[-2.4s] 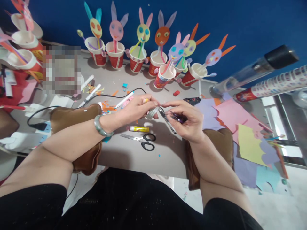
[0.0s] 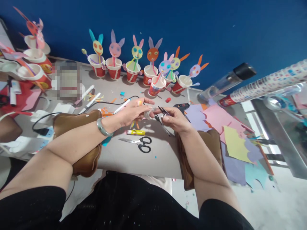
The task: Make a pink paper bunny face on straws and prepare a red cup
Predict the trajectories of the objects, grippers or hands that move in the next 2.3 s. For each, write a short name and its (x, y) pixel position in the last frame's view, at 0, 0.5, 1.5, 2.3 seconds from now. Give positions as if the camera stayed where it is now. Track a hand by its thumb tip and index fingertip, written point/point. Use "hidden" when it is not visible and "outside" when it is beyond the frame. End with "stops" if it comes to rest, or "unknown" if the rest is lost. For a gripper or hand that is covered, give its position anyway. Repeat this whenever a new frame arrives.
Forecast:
small dark thread snips: (164, 112) (174, 102) (161, 111) (170, 111)
small roll of tape: (150, 114) (163, 110) hidden (163, 112)
left hand: (153, 107)/(153, 104) (154, 111)/(152, 106) (154, 115)/(150, 113) (152, 111)/(148, 112)
right hand: (161, 118)/(153, 113) (169, 108)/(169, 107) (151, 116)/(158, 113) (166, 115)/(171, 115)

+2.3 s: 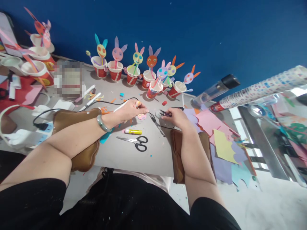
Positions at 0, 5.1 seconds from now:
right hand: (162, 117)/(166, 117) (302, 78)/(304, 81)

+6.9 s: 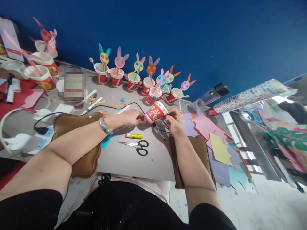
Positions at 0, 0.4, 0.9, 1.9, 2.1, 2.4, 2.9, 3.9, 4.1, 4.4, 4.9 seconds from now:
red paper cup: (156, 112) (152, 115) (144, 102) (143, 99) (145, 101) (147, 102) (152, 110) (148, 106) (148, 105) (147, 105) (145, 103)
small dark thread snips: (165, 123) (165, 123) (165, 123) (164, 121) (164, 121) (165, 119) (167, 129) (151, 136) (150, 136) (151, 137) (155, 141)
round pink paper scrap: (148, 118) (143, 123) (141, 114) (142, 111) (144, 113) (146, 115) (151, 123) (147, 124) (147, 124) (147, 125) (145, 139)
left hand: (143, 123)/(143, 123) (154, 111)/(152, 110) (150, 107)/(146, 102) (149, 103)/(146, 98) (147, 109)/(148, 102) (146, 109)/(148, 105) (151, 119)/(153, 113) (152, 110)/(152, 112) (151, 108)/(150, 110) (151, 107)/(152, 109) (148, 103)/(151, 108)
right hand: (165, 115)/(168, 113) (160, 118)/(164, 117) (150, 132)/(151, 133) (165, 124)/(166, 117) (165, 124)/(164, 116) (166, 124)/(165, 116) (153, 125)/(157, 122) (152, 129)/(151, 132) (152, 129)/(151, 133) (152, 130)/(152, 135) (150, 139)/(152, 140)

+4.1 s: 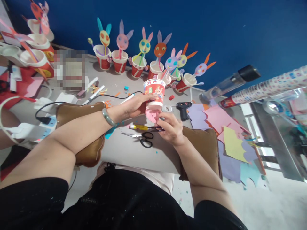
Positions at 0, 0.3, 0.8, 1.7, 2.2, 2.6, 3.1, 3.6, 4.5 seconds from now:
red paper cup: (154, 93) (154, 94) (151, 92) (153, 95) (155, 96) (157, 101) stops
small dark thread snips: (156, 129) (156, 130) (161, 134) (190, 185) (176, 105) (168, 108) stops
round pink paper scrap: (153, 115) (152, 116) (150, 132) (192, 219) hidden hidden hidden hidden hidden
left hand: (158, 97)/(157, 100) (158, 96)/(158, 99) (155, 91)/(158, 98) (157, 96)/(158, 101) (158, 99)/(160, 100) (162, 104)/(159, 102) (160, 111)/(159, 100) stops
right hand: (159, 121)/(157, 125) (158, 122)/(158, 127) (155, 132)/(158, 133) (188, 188)/(175, 187) (166, 106)/(165, 104) (156, 112)/(162, 106) (153, 114)/(160, 104) (154, 112)/(160, 106) (154, 112)/(156, 108)

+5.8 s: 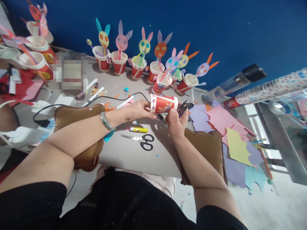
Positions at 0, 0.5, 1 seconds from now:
left hand: (159, 120)/(160, 112) (158, 125)/(160, 117) (158, 126)/(158, 121)

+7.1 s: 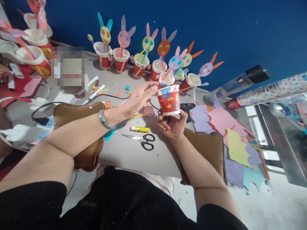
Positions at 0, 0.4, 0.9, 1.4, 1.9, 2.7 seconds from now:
red paper cup: (169, 100) (169, 101) (161, 102) (158, 102) (157, 105) (155, 108)
small dark thread snips: (167, 119) (167, 120) (169, 113) (166, 113) (167, 112) (166, 115)
left hand: (156, 86)/(159, 86) (163, 102)/(162, 88) (161, 111)/(162, 89) (158, 99)/(157, 99) (157, 102)/(156, 103) (158, 107)/(159, 108)
right hand: (179, 108)/(163, 112) (177, 108)/(160, 113) (157, 115)/(161, 113) (157, 113)/(157, 114) (165, 113)/(164, 116) (162, 114)/(162, 116)

